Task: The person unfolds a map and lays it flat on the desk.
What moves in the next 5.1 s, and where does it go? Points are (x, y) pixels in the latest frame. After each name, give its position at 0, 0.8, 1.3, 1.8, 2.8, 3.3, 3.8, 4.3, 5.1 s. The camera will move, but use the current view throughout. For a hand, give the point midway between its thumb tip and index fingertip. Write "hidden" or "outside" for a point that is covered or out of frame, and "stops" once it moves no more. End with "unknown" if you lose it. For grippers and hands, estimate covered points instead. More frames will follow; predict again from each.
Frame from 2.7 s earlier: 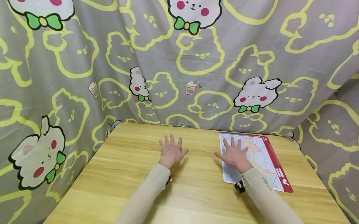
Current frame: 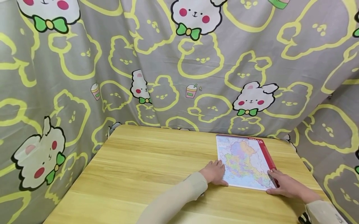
colorful map with red border: (246, 161) (235, 161) (229, 160) (223, 159) (212, 159) (206, 159) (201, 158) (196, 157) (191, 156)

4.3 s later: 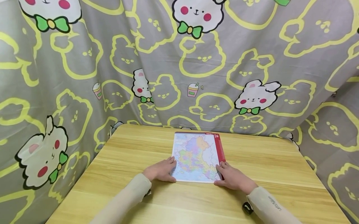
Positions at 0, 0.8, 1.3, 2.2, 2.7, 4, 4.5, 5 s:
colorful map with red border: (197, 156) (193, 155) (193, 154) (192, 155) (192, 156) (189, 158) stops

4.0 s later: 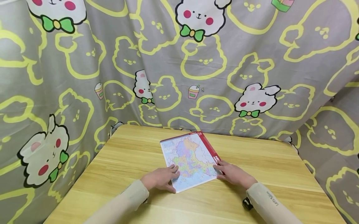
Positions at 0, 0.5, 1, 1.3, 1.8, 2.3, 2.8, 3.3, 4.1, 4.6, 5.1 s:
left hand: (178, 185) (179, 186) (181, 185) (181, 186) (183, 187) (187, 189) unknown
right hand: (216, 173) (216, 173) (216, 173) (217, 173) (217, 172) (218, 170) (218, 168) (217, 167) (216, 163) stops

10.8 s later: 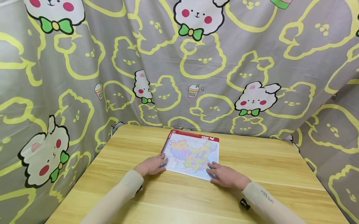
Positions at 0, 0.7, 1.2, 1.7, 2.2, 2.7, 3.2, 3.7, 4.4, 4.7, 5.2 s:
colorful map with red border: (191, 153) (192, 152) (192, 152) (192, 152) (192, 152) (192, 153) (193, 155) (194, 156) (194, 159) stops
right hand: (209, 177) (212, 171) (213, 171) (214, 173) (215, 172) (215, 169) (216, 169) (219, 169) (223, 168) (224, 166) (224, 165)

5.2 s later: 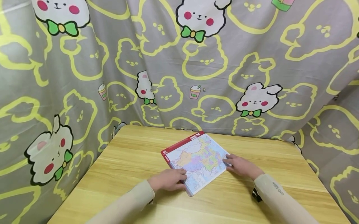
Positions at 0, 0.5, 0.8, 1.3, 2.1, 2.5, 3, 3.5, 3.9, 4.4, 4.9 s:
left hand: (187, 185) (177, 163) (173, 157) (172, 158) (173, 161) (173, 164) (173, 167) (172, 169) (172, 170) (171, 172) (173, 167)
right hand: (226, 165) (219, 173) (213, 179) (207, 185) (207, 185) (208, 183) (209, 182) (212, 179) (213, 177) (214, 175) (211, 181)

